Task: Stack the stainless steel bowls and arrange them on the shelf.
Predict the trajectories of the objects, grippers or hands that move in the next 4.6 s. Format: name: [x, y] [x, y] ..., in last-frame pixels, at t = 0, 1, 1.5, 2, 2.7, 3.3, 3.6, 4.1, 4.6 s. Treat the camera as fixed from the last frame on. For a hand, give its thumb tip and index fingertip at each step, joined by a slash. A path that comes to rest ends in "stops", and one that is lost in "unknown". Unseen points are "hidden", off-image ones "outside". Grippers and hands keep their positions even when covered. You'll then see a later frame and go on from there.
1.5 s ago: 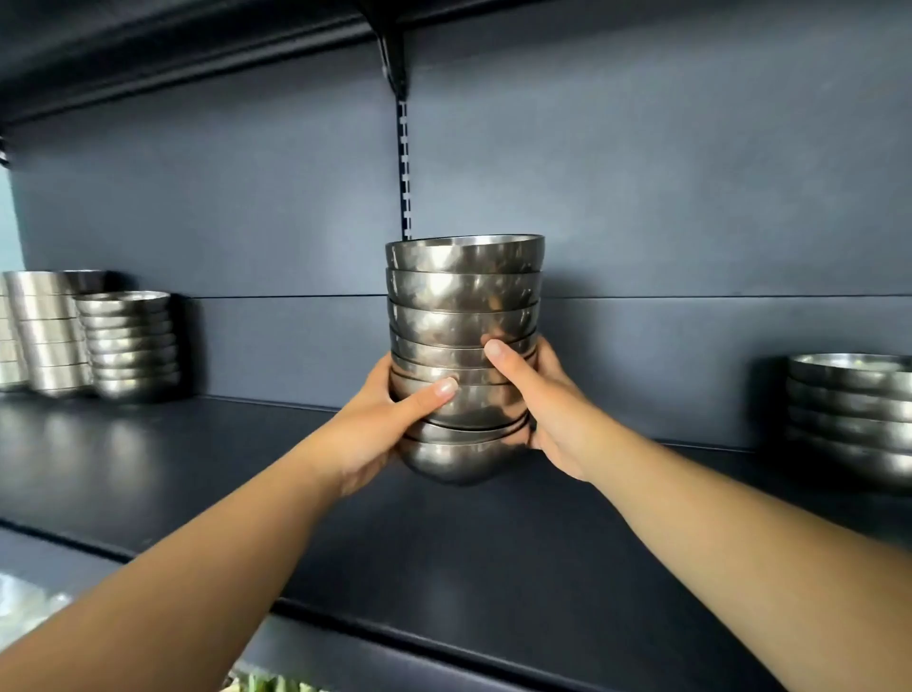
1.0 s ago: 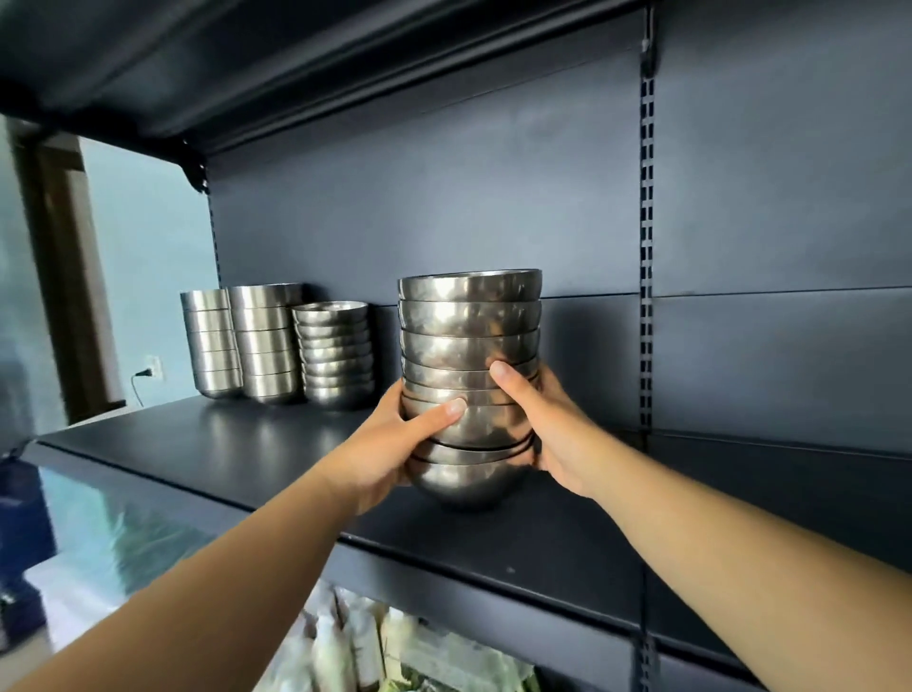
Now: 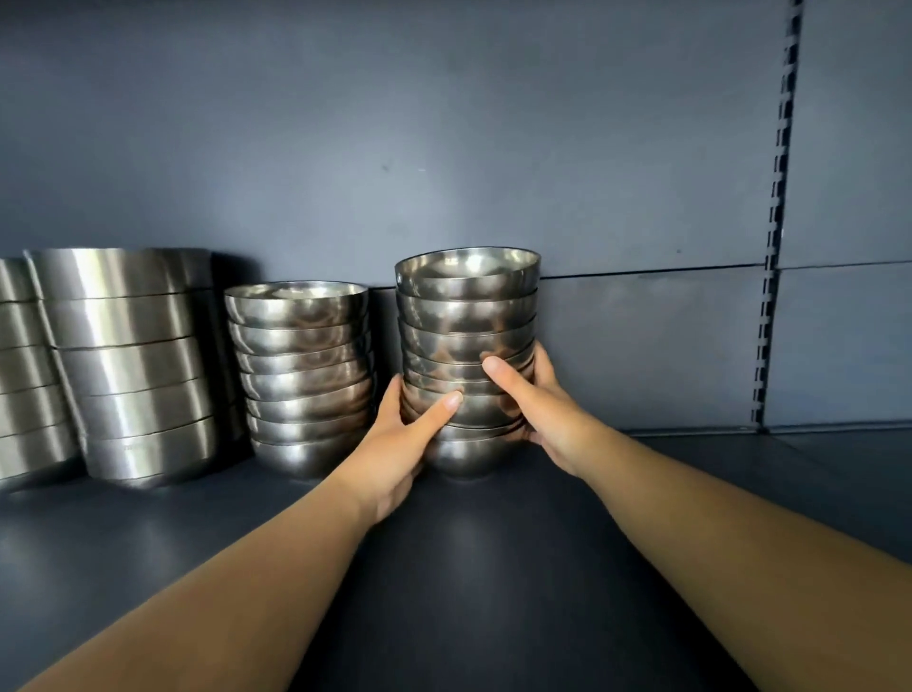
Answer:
tall stack of steel bowls: [469, 362] [467, 363] [465, 365] [461, 364] stops
left hand: [466, 405]/[437, 357] [472, 401]/[411, 365] [479, 422]/[397, 369] [484, 415]/[398, 366] [503, 409]/[388, 370] [462, 371]/[398, 349] [472, 374]/[398, 356] [483, 402]/[400, 357] [483, 420]/[421, 360]
right hand: [484, 360]/[495, 326] [507, 330]/[485, 331] [525, 322]/[467, 354] [468, 356]/[483, 330] [481, 334]/[474, 327] [486, 334]/[473, 333] [480, 329]/[465, 340] [486, 319]/[483, 338] [498, 310]/[474, 341]

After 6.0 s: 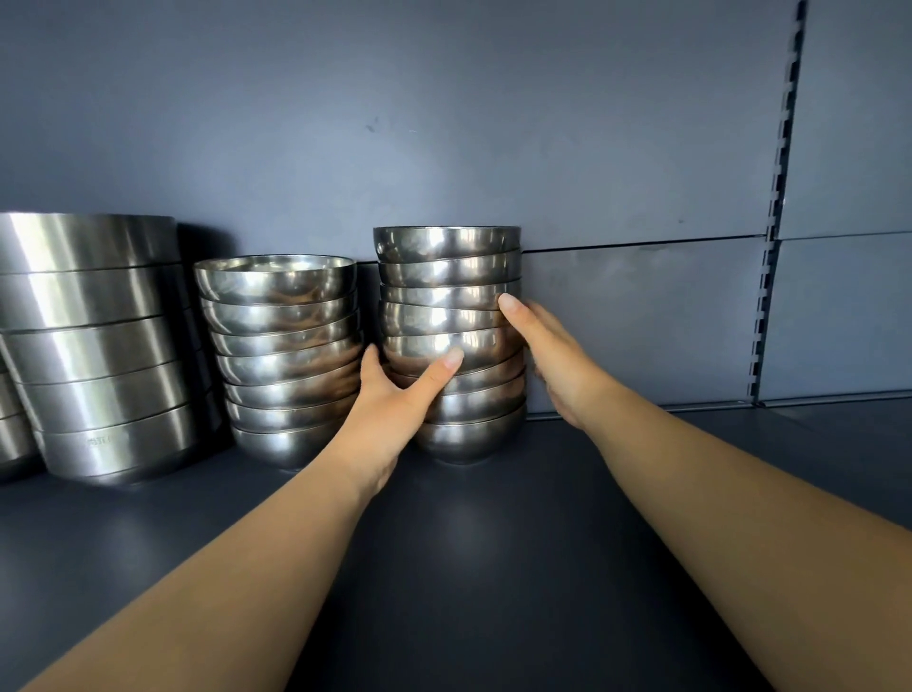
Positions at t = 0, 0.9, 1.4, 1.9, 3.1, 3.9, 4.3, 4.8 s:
left hand: [465, 352]/[405, 331] [463, 345]/[419, 309] [468, 336]/[392, 310] [453, 337]/[431, 307] outside outside outside outside
right hand: [493, 294]/[482, 308] [479, 296]/[478, 282] [491, 299]/[470, 306] [548, 347]/[556, 319] unknown

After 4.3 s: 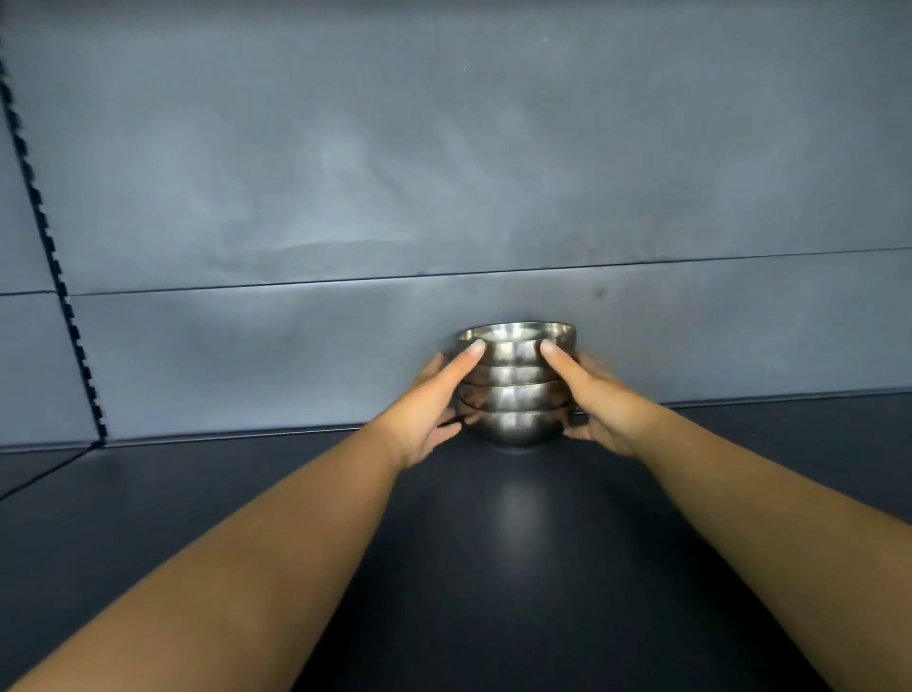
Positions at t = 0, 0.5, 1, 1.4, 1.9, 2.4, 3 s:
short stack of four steel bowls: [516, 384] [299, 410] outside outside outside outside outside
left hand: [490, 344]/[486, 352] [226, 368]/[258, 357] outside outside outside outside outside
right hand: [536, 345]/[536, 349] [287, 365]/[317, 383] outside outside outside outside outside

